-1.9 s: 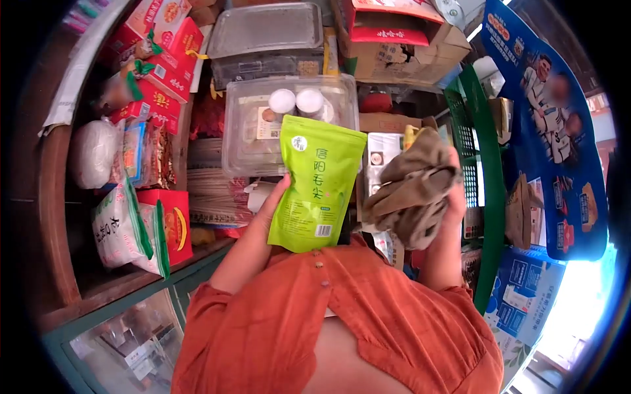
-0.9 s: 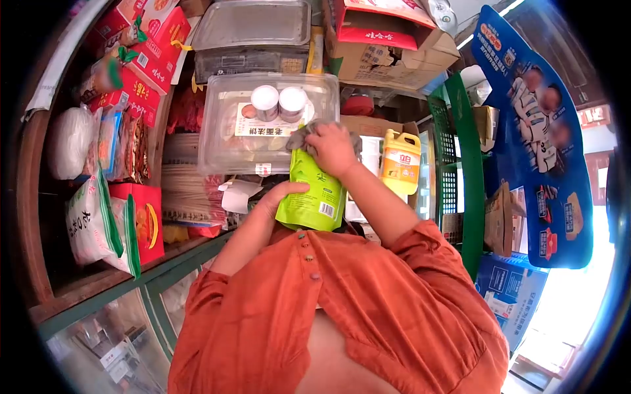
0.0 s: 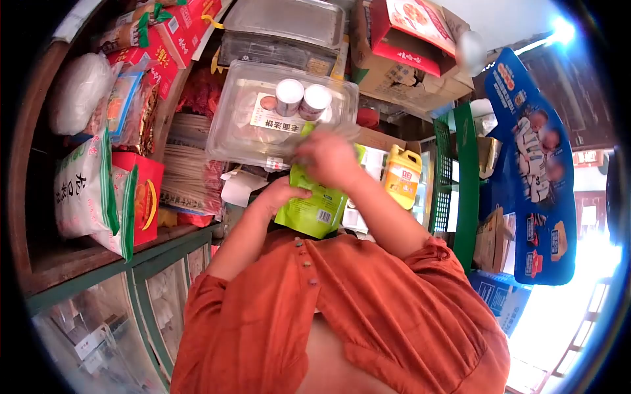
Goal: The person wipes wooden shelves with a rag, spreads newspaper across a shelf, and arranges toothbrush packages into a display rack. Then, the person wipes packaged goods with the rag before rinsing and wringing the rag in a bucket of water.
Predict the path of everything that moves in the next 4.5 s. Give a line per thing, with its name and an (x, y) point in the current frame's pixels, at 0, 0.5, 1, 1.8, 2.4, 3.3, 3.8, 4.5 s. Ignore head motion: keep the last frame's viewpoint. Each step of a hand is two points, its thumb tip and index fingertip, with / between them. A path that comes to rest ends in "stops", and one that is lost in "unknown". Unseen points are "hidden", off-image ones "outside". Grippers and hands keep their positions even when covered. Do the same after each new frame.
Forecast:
lime green tea pouch: (317, 189) (316, 190) (315, 190) (313, 184) (314, 181) (298, 183) (291, 166) (252, 155)
gray-brown rag: (320, 143) (314, 150) (312, 149) (370, 154) (361, 156) (400, 166) (370, 167) (317, 189)
left hand: (308, 195)/(314, 182) (307, 196)/(310, 184) (306, 202)/(308, 187) (303, 196)/(305, 184) (306, 196)/(305, 180) (285, 183)/(292, 181) (265, 162)/(284, 160) (233, 164)/(254, 148)
right hand: (314, 158)/(309, 152) (306, 174)/(298, 168) (310, 180)/(300, 177) (372, 148)/(371, 136) (356, 150)/(350, 141) (412, 157)/(404, 147) (369, 157)/(368, 144) (307, 177)/(298, 172)

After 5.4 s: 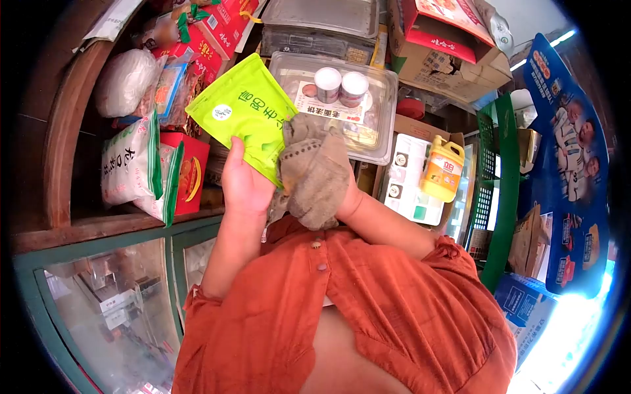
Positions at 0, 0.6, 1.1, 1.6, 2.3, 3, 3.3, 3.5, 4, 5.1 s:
lime green tea pouch: (251, 120) (239, 108) (281, 73) (280, 80) (248, 111) (252, 109) (279, 105) (307, 115) (313, 162) (323, 245)
gray-brown rag: (314, 172) (361, 140) (355, 127) (355, 127) (361, 130) (435, 131) (437, 150) (410, 166) (327, 250) (417, 239)
left hand: (233, 136)/(254, 118) (208, 123)/(232, 102) (200, 112)/(213, 87) (220, 134)/(269, 113) (225, 161)/(235, 143) (224, 167)/(234, 145) (242, 166)/(257, 143) (258, 179)/(270, 149) (282, 230)/(281, 193) (259, 291)/(267, 253)
right hand: (292, 170)/(284, 149) (383, 133)/(383, 129) (288, 135)/(293, 101) (302, 131)/(293, 114) (384, 144)/(391, 140) (499, 134)/(478, 113) (427, 152)/(423, 139) (401, 175)/(399, 160) (335, 216)/(323, 220) (418, 219)/(412, 209)

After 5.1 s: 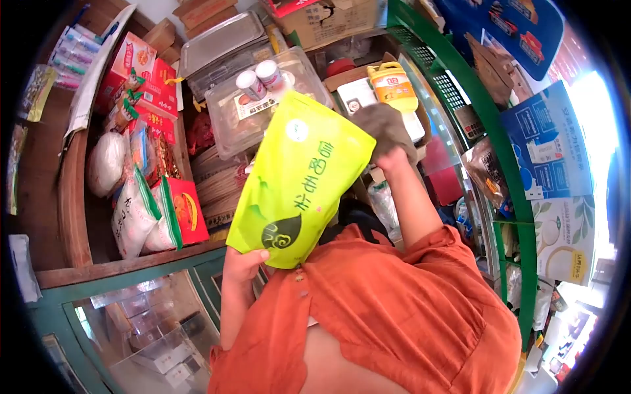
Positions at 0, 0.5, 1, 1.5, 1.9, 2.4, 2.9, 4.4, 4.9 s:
lime green tea pouch: (299, 180) (271, 157) (287, 180) (298, 203) (328, 244) (270, 237) (264, 126) (182, 71) (170, 70)
gray-brown rag: (385, 131) (338, 189) (365, 143) (390, 124) (346, 220) (372, 211) (404, 116) (351, 69) (351, 69)
left hand: (267, 252)/(259, 216) (253, 224)/(249, 195) (266, 246)/(255, 213) (273, 243)/(276, 208) (307, 249)/(327, 238) (241, 258)/(251, 235) (237, 193)/(229, 166) (186, 121)/(185, 104) (172, 115)/(170, 100)
right hand: (378, 121)/(368, 117) (316, 198)/(307, 163) (345, 132)/(338, 127) (363, 118)/(369, 115) (328, 221)/(329, 219) (378, 215)/(369, 208) (400, 94)/(402, 91) (215, 98)/(202, 85) (198, 84)/(190, 72)

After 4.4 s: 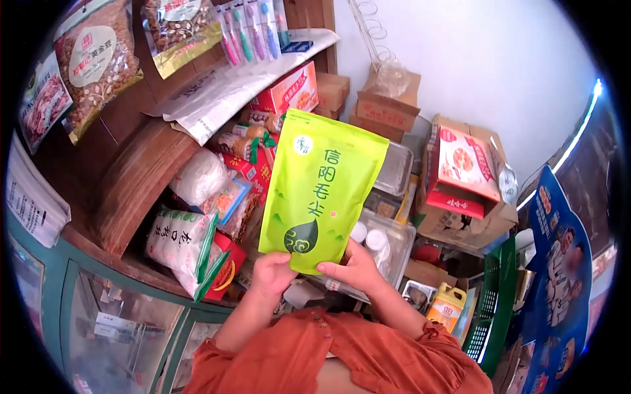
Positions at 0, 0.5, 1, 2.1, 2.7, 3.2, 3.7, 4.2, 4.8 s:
lime green tea pouch: (319, 191) (312, 172) (311, 176) (303, 198) (301, 210) (309, 241) (317, 240) stops
white and green tea pouch: (507, 184) (507, 184) (507, 184) (507, 184) (507, 184) (507, 184) (507, 184) (507, 184) (509, 167)
left hand: (285, 257)/(297, 229) (279, 235)/(289, 208) (285, 241)/(282, 211) (279, 260)/(279, 230) (267, 261)/(274, 239) (285, 266)/(291, 256) (292, 266)/(297, 271) (318, 291)/(323, 298) (363, 277)/(376, 276)
right hand: (321, 268)/(322, 235) (320, 233)/(324, 204) (302, 204)/(294, 160) (273, 161)/(291, 107) (412, 158)/(403, 153) (446, 315)/(453, 312) (425, 336)/(432, 339) (427, 324)/(434, 324) (509, 188)/(520, 181)

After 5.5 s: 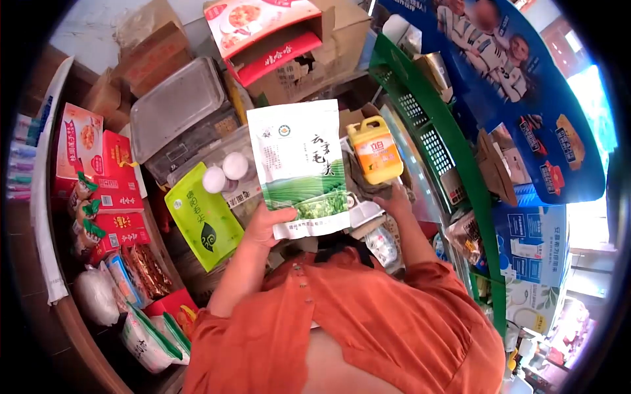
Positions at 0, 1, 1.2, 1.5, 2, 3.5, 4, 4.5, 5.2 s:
gray-brown rag: (367, 189) (346, 269) (390, 262) (410, 299) (432, 312) outside outside outside outside
white and green tea pouch: (299, 169) (345, 259) (364, 278) (389, 273) (418, 309) outside outside outside outside
left hand: (292, 213)/(300, 190) (331, 301)/(333, 274) (349, 312)/(353, 286) (373, 314)/(378, 289) (398, 324)/(411, 309) outside outside outside/(470, 392) outside
right hand: (377, 198)/(392, 183) (346, 289)/(357, 279) (397, 268)/(402, 264) (424, 291)/(419, 288) (436, 328)/(445, 325) outside outside outside outside/(523, 391)

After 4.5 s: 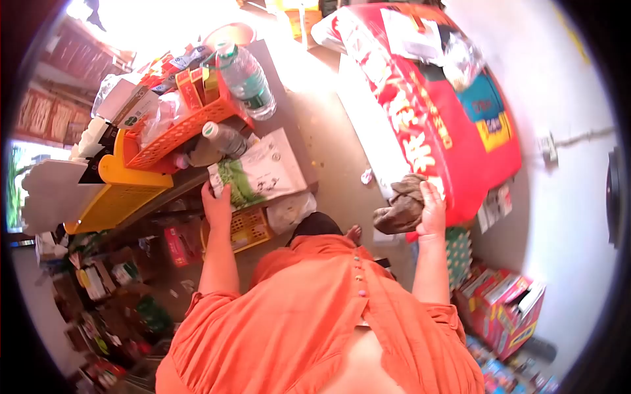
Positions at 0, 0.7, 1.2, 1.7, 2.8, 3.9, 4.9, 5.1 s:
gray-brown rag: (402, 207) outside (216, 21) (219, 41) (231, 61) (225, 39) (240, 58) (229, 43)
white and green tea pouch: (258, 170) (289, 66) stops
left hand: (227, 187)/(212, 181) (219, 203)/(209, 208) (278, 67)/(285, 67) (269, 38)/(271, 42) (233, 25)/(236, 24) (219, 52)/(222, 54) (242, 69)/(246, 72) (233, 60)/(229, 62)
right hand: (422, 183)/(418, 178) outside outside (238, 19)/(237, 23) (241, 54)/(237, 58) (232, 34)/(233, 36) (242, 60)/(236, 66) (234, 37)/(230, 42)

